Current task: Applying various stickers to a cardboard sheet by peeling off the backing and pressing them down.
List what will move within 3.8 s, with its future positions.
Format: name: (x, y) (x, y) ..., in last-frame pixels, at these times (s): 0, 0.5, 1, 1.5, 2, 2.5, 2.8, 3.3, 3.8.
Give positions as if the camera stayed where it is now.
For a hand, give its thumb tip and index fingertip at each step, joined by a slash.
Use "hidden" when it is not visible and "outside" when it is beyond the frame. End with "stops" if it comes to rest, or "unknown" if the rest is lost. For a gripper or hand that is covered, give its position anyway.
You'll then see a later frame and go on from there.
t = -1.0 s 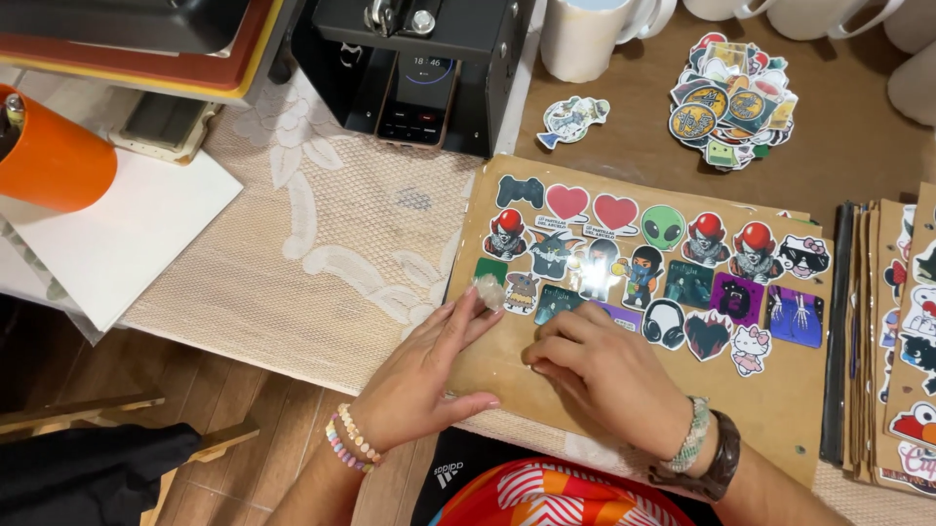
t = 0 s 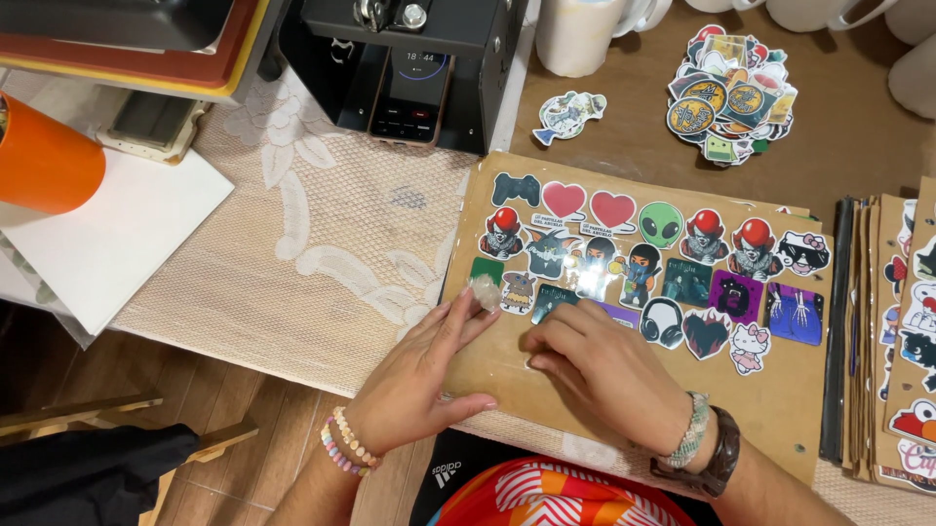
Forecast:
crumpled wad of clear tape: (486, 292) (481, 288) (565, 367) (600, 372) (614, 369) (611, 364) (614, 361) (576, 394) (362, 242)
left hand: (499, 406)/(472, 293) (496, 402)/(467, 289) (563, 490)/(549, 351) (590, 517)/(577, 373) (597, 525)/(584, 370) (632, 497)/(602, 386) (628, 458)/(616, 383) (584, 422)/(571, 370) (362, 263)/(358, 222)
right hand: (533, 357)/(535, 355) (544, 381)/(550, 391) (594, 376)/(586, 369) (613, 390)/(622, 372) (632, 388)/(641, 367) (598, 408)/(625, 345) (608, 389)/(627, 349) (583, 406)/(585, 370) (733, 385)/(754, 307)

